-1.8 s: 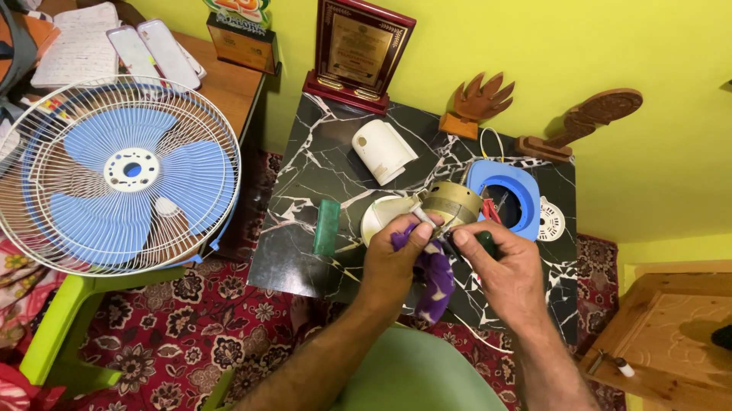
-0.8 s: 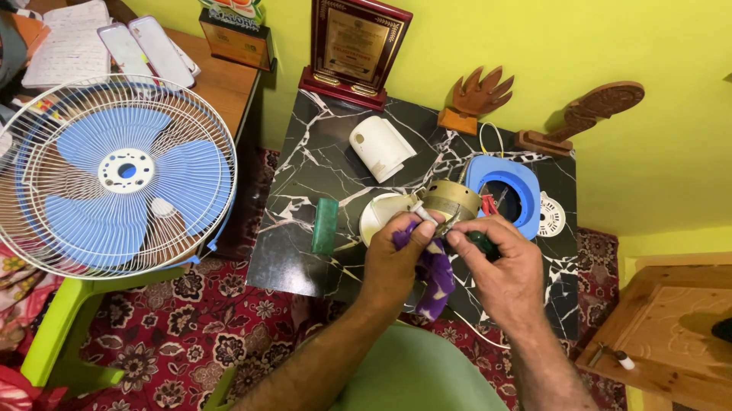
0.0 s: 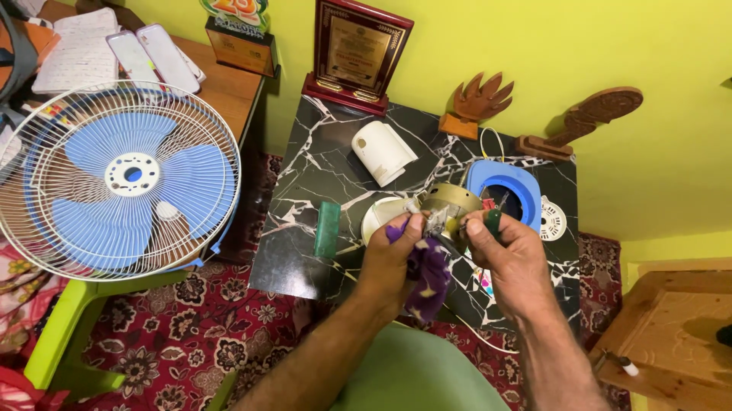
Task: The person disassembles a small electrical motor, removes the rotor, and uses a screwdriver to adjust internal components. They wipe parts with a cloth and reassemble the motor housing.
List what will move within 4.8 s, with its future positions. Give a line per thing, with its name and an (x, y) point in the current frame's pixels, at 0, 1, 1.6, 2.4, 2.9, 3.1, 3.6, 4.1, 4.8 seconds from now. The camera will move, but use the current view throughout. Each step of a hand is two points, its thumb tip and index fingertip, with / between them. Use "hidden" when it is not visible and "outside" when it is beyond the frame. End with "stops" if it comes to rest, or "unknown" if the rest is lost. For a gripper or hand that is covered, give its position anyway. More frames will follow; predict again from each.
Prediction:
purple patterned cloth: (427, 274) (396, 270) (396, 277) stops
green-handled screwdriver: (492, 223) (501, 263) (484, 270) (461, 279) (464, 271) (489, 259) (474, 247) (456, 239) (461, 231)
metal gearbox cover with white knob: (431, 220) (403, 213) (402, 219) (407, 217) (412, 217) (414, 216) (412, 222) (414, 228) (417, 227)
small dark gear shaft: (461, 226) (460, 255) (431, 244) (432, 246) (444, 255) (450, 259) (438, 236) (431, 229) (438, 222)
left hand: (417, 218)/(432, 217) (386, 212)/(403, 213) (386, 216)/(406, 216) (391, 216)/(410, 216) (400, 221)/(408, 224) (400, 221)/(407, 225) (400, 225)/(404, 222) (400, 225)/(411, 228) (402, 227)/(413, 239)
right hand: (470, 221)/(463, 224) (473, 259)/(473, 254) (468, 270)/(449, 250) (472, 277)/(447, 256) (454, 276)/(453, 256) (464, 257)/(467, 249) (450, 247)/(450, 236) (418, 247)/(424, 215) (431, 235)/(430, 218)

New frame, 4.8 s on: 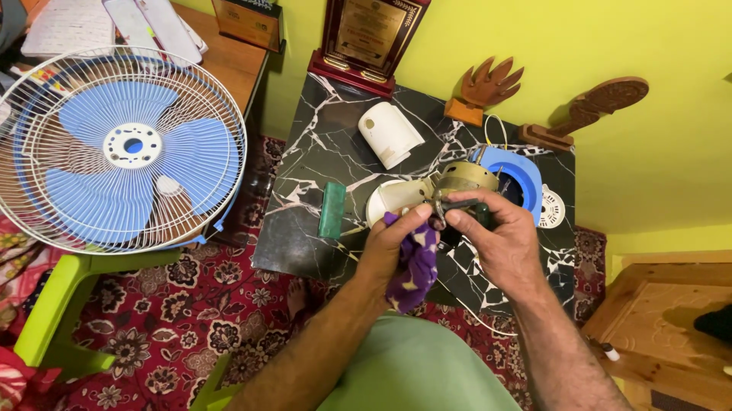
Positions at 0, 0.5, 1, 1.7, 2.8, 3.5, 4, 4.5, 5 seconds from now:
purple patterned cloth: (415, 263) (415, 262) (421, 264) (364, 235) (377, 257) (467, 329) (478, 316) (484, 311) (516, 294)
green-handled screwdriver: (482, 215) (485, 214) (494, 213) (538, 205) (566, 211) (558, 210) (538, 227) (517, 243) (529, 237)
metal gearbox cover with white knob: (437, 209) (437, 211) (446, 211) (384, 174) (392, 197) (463, 275) (479, 263) (493, 263) (512, 254)
small dark gear shaft: (457, 205) (459, 205) (471, 206) (502, 193) (547, 201) hidden hidden hidden (517, 245)
left hand: (422, 209)/(431, 222) (423, 206)/(434, 221) (436, 211)/(442, 219) (371, 174)/(379, 192) (377, 202)/(390, 198) (458, 286)/(460, 270) (475, 276)/(475, 269) (481, 267)/(475, 257) (508, 262)/(504, 254)
right hand: (450, 218)/(449, 200) (453, 216)/(453, 200) (461, 219)/(460, 205) (514, 205)/(510, 191) (556, 202)/(538, 208) (546, 204)/(537, 212) (508, 250)/(487, 251) (506, 249)/(502, 262) (518, 241)/(515, 248)

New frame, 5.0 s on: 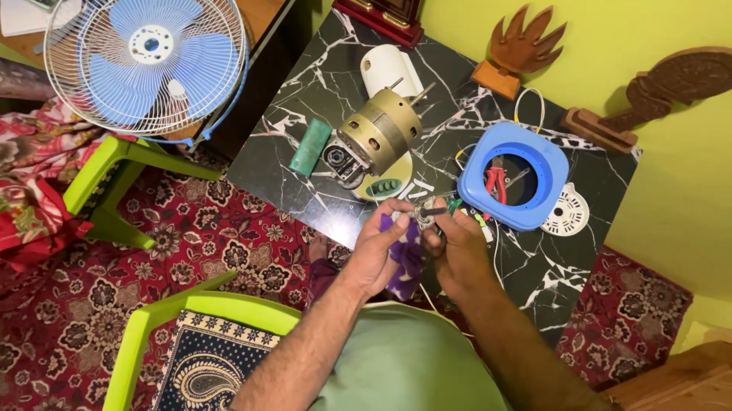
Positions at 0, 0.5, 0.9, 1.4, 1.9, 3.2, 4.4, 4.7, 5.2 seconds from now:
purple patterned cloth: (405, 258) (416, 257) (412, 263) (418, 271) (427, 261) (362, 230) (275, 166) (268, 160) (261, 148)
green-handled screwdriver: (453, 205) (457, 202) (474, 195) (471, 205) (457, 212) hidden hidden hidden hidden
metal gearbox cover with white knob: (421, 216) (436, 214) (441, 211) (434, 214) (433, 217) hidden hidden hidden hidden
green plastic case: (310, 147) (310, 147) (310, 147) (310, 147) (310, 147) (310, 147) (310, 147) (315, 146) (328, 151)
small dark gear shaft: (436, 211) (454, 214) (453, 194) hidden hidden hidden hidden hidden hidden
left hand: (403, 219)/(409, 213) (423, 216)/(426, 211) (420, 221)/(426, 211) (427, 219)/(438, 223) (429, 225)/(434, 224) (347, 224)/(343, 205) (269, 146)/(280, 137) (264, 142)/(275, 136) (252, 127)/(258, 118)
right hand: (438, 206)/(433, 213) (445, 205)/(434, 215) (459, 194)/(452, 199) (447, 199)/(445, 208) (447, 214)/(445, 227) (439, 212)/(437, 219) (286, 162)/(320, 168) (286, 151)/(321, 161) (306, 157)/(334, 161)

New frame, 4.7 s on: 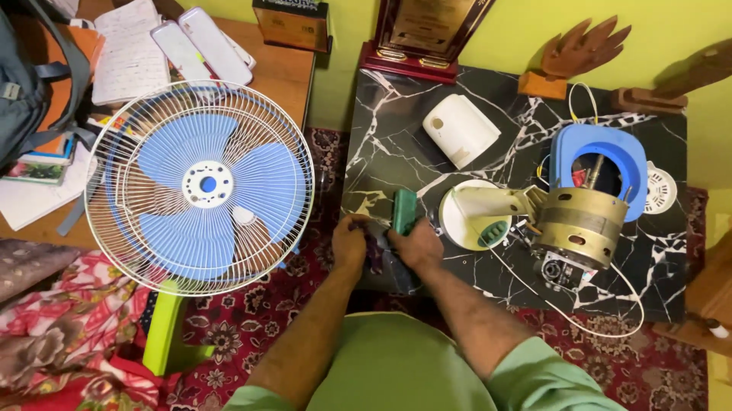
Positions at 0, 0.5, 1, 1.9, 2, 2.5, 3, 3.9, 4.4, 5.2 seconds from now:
purple patterned cloth: (373, 249) (359, 239) (389, 279) hidden hidden hidden (392, 212) (408, 216) (412, 223) (416, 223)
fan motor on white stand: (560, 223) (560, 223) (560, 223) (562, 226) (565, 226) (699, 242) outside outside outside (723, 354)
green plastic case: (404, 213) (447, 223) (398, 230) (397, 219) (400, 219) (400, 218) (408, 218) stops
left hand: (359, 232)/(368, 221) (339, 221)/(342, 210) (403, 233)/(399, 235) (409, 223)/(391, 213) (409, 222)/(390, 207) (404, 218)/(386, 203) (397, 210)/(394, 197) (414, 212)/(413, 199) (417, 220)/(419, 206) (423, 219)/(423, 207)
right hand: (387, 233)/(418, 226) (439, 242)/(458, 232) (397, 257)/(418, 237) (492, 197)/(518, 185) (496, 200)/(519, 189) (596, 188)/(624, 181) (691, 225)/(723, 217) (699, 290)/(731, 284) (668, 320)/(703, 319) (604, 297)/(615, 295)

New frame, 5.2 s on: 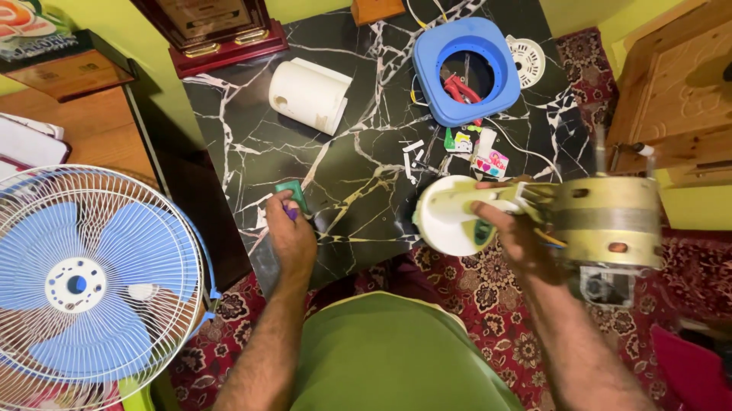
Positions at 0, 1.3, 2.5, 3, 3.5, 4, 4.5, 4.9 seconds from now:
purple patterned cloth: (291, 212) (347, 220) (407, 231) (426, 220) (416, 228) (402, 224) stops
green-handled screwdriver: hidden hidden (462, 136) (499, 119) (555, 94) (468, 139) (456, 143) (435, 150)
metal gearbox cover with white knob: hidden hidden hidden hidden (513, 88) (424, 150) (421, 164) (421, 161)
fan motor on white stand: (578, 217) (368, 138) (383, 114) stops
left hand: (294, 205)/(289, 193) (346, 169)/(333, 157) (391, 174)/(400, 182) (390, 169)/(398, 170) (391, 175)/(400, 185) (389, 173)/(396, 182) (389, 174)/(396, 174) (388, 171)/(395, 168)
right hand: (477, 203)/(488, 195) (329, 140)/(329, 124) (448, 145)/(444, 132) (442, 172)/(447, 145) (521, 100)/(519, 91) (456, 161)/(432, 146) (427, 181)/(424, 140) (406, 188)/(423, 145)

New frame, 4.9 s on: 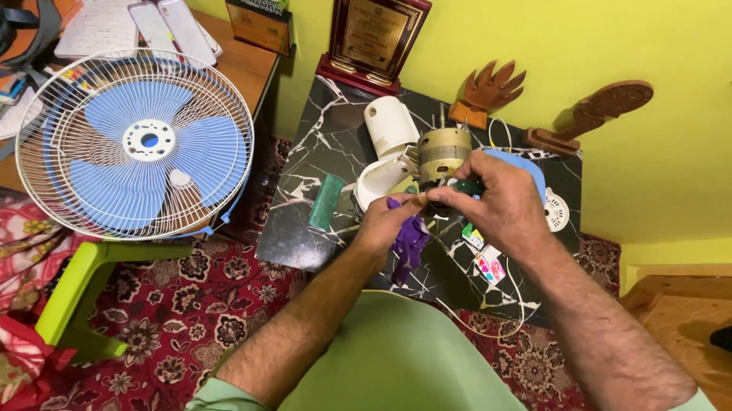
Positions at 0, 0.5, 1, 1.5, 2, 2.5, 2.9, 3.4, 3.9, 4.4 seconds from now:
purple patterned cloth: (408, 243) (410, 247) (414, 250) (414, 245) (420, 215) (424, 211) (415, 209) (409, 214) (413, 213) (417, 214)
green-handled screwdriver: (468, 186) (479, 195) (471, 203) (482, 203) (497, 217) (492, 213) (487, 209) (481, 208) stops
metal gearbox cover with white knob: (454, 190) (453, 192) (448, 198) (448, 201) (452, 203) (450, 201) (446, 199) stops
left hand: (422, 198)/(426, 205) (427, 213)/(426, 202) (429, 213)/(430, 204) (431, 210)/(425, 197) (450, 216)/(446, 190) (452, 215)/(446, 188) (443, 211)/(437, 187) (440, 214)/(435, 187) (441, 211)/(428, 191) (445, 210)/(431, 186)
right hand: (434, 199)/(462, 181) (459, 207)/(459, 184) (454, 211)/(453, 192) (456, 214)/(457, 185) (479, 205)/(473, 206) (469, 204)/(468, 208) (464, 205)/(469, 214) (464, 205)/(464, 215) (463, 202)/(464, 212) (458, 204)/(462, 206)

